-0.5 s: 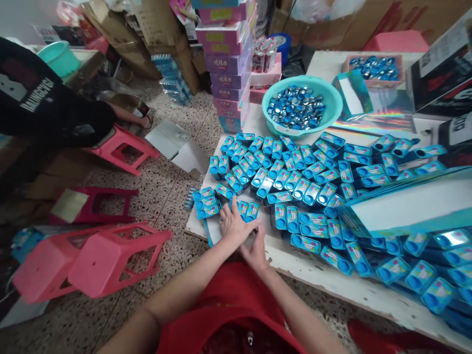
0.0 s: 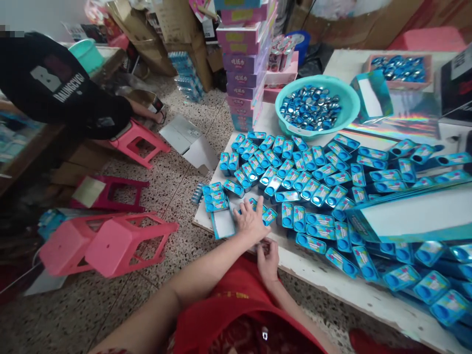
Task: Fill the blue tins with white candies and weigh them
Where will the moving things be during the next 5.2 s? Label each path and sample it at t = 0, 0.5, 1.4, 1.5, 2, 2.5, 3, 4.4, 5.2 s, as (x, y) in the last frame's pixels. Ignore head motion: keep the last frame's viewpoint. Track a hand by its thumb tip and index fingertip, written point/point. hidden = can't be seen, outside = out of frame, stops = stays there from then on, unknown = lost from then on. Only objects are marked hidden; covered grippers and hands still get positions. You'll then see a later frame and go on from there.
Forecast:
bunch of blue tins: (258, 210) (226, 227) (228, 225) (229, 224) (220, 225) (230, 222) stops
teal cardboard tray with white inside: (420, 215) (420, 215) (420, 215) (420, 215) (420, 215) (462, 210) (466, 185) (402, 158) (402, 158)
teal cardboard tray with white inside: hidden hidden hidden hidden hidden hidden (458, 200) outside outside
teal cardboard tray with white inside: hidden hidden hidden hidden hidden hidden outside outside (414, 284)
left hand: (269, 227)/(262, 197) (222, 236)/(224, 208) (226, 236)/(234, 212) (229, 240)/(234, 214) (222, 204)/(205, 188) (301, 214)/(302, 197) (460, 198)/(381, 159) outside (403, 257)/(365, 215)
right hand: (261, 245)/(262, 240) (237, 234)/(231, 226) (241, 233)/(236, 222) (242, 229)/(239, 218) (227, 214)/(234, 201) (440, 223)/(467, 229) outside/(469, 223) outside (428, 282)/(408, 266)

